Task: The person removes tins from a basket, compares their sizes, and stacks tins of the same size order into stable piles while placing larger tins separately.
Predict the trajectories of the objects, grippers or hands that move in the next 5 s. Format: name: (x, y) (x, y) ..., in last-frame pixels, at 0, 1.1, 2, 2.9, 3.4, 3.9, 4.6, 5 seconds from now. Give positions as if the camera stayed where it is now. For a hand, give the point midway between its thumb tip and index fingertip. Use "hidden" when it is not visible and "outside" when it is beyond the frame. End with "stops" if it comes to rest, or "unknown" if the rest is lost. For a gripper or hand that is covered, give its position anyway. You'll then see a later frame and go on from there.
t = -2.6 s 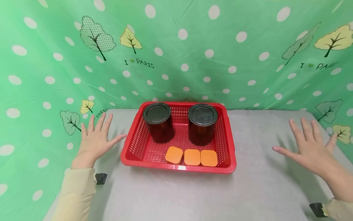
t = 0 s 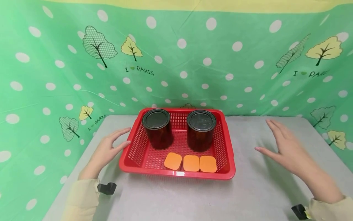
right hand: (262, 134) (239, 122) (224, 110) (207, 107) (203, 114) (203, 118) stops

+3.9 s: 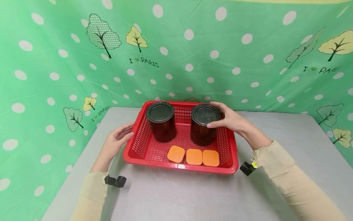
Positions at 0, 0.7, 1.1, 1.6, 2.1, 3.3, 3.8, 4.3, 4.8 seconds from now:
large black cylindrical tin: (205, 124) (205, 124) (206, 124) (211, 120) (222, 114) (260, 109) (275, 114) (290, 118) (299, 122)
right hand: (208, 113) (209, 114) (210, 113) (219, 107) (235, 103) (281, 100) (296, 106) (311, 110) (323, 114)

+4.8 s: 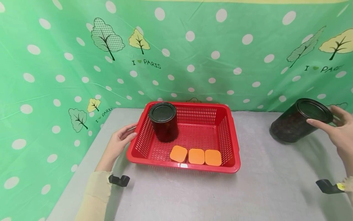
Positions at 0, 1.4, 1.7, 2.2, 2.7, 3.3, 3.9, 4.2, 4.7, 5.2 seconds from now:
right hand: (325, 113) (322, 117) (326, 111) (310, 99) (266, 88) (214, 80) (182, 94) (175, 101) (168, 108) (166, 112)

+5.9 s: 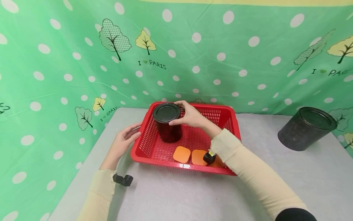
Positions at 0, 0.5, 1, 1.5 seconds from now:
large black cylindrical tin: (168, 123) (168, 123) (173, 120) (190, 112)
right hand: (170, 113) (170, 113) (177, 108) (198, 100)

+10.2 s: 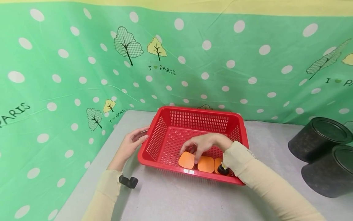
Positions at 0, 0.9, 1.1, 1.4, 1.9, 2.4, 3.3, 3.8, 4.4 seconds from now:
small orange square tin: (187, 161) (185, 159) (183, 156) (182, 145) (194, 135) (210, 138) (246, 139) (262, 133) (272, 138)
right hand: (185, 161) (185, 160) (182, 155) (181, 145) (194, 135) (211, 138) (249, 140) (269, 134) (277, 139)

